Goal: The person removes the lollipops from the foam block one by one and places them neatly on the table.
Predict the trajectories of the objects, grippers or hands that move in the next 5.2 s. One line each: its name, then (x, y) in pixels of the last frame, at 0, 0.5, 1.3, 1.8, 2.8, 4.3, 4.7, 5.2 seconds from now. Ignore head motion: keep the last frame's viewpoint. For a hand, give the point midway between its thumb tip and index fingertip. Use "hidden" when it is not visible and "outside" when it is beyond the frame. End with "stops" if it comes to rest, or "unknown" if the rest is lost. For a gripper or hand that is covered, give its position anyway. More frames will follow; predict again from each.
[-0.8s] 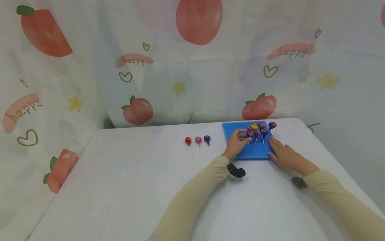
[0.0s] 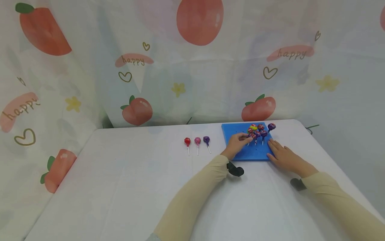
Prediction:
purple lollipop: (251, 135) (251, 135) (250, 134) (247, 131) (222, 134) (178, 137) (177, 140) (177, 140)
left hand: (258, 137) (257, 137) (257, 134) (253, 129) (229, 132) (186, 136) stops

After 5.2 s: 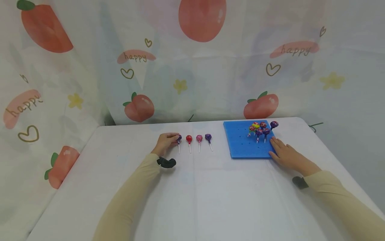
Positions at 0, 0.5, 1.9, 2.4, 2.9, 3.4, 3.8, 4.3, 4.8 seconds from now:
left hand: (186, 135) (186, 135) (186, 134) (180, 130) (190, 124) (221, 122) (240, 124) (254, 126) (259, 129)

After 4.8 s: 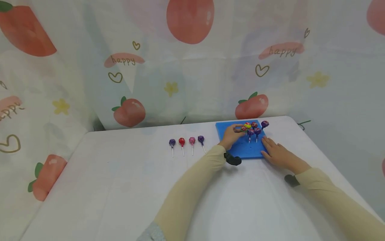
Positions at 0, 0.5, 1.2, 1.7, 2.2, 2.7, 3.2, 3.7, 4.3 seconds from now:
green lollipop: (244, 129) (243, 128) (242, 126) (240, 124) (233, 123) (222, 126) (207, 131) (187, 135) (169, 135)
left hand: (251, 129) (248, 129) (248, 127) (246, 124) (239, 124) (229, 126) (215, 131) (194, 135) (177, 135)

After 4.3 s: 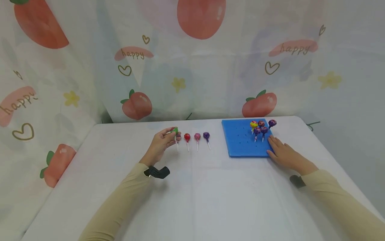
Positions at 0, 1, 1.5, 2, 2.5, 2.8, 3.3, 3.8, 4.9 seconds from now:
green lollipop: (175, 131) (166, 133) (168, 135) (168, 137) stops
left hand: (183, 130) (174, 133) (176, 133) (176, 135) (177, 136) (178, 136) (176, 136) (171, 134) (209, 117)

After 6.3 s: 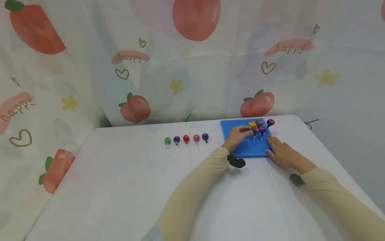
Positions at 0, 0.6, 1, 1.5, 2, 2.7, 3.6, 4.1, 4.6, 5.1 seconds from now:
purple lollipop: (256, 131) (256, 130) (256, 130) (254, 127) (251, 125) (237, 127) (215, 127) (201, 127) (183, 127) (168, 129)
left hand: (259, 130) (263, 130) (263, 130) (262, 127) (259, 124) (244, 125) (222, 126) (209, 126) (190, 126) (174, 128)

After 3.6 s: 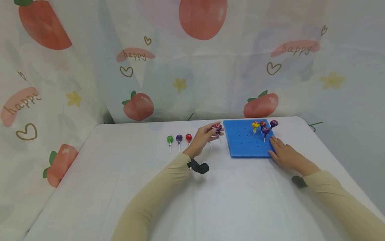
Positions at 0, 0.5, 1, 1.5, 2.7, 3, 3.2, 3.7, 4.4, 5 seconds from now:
purple lollipop: (218, 127) (204, 127) (186, 126) (171, 128) (160, 136) (161, 137) (160, 137) (161, 138) (163, 140) (162, 141)
left hand: (225, 126) (212, 125) (193, 125) (177, 127) (167, 132) (168, 135) (168, 136) (169, 136) (171, 138) (168, 139)

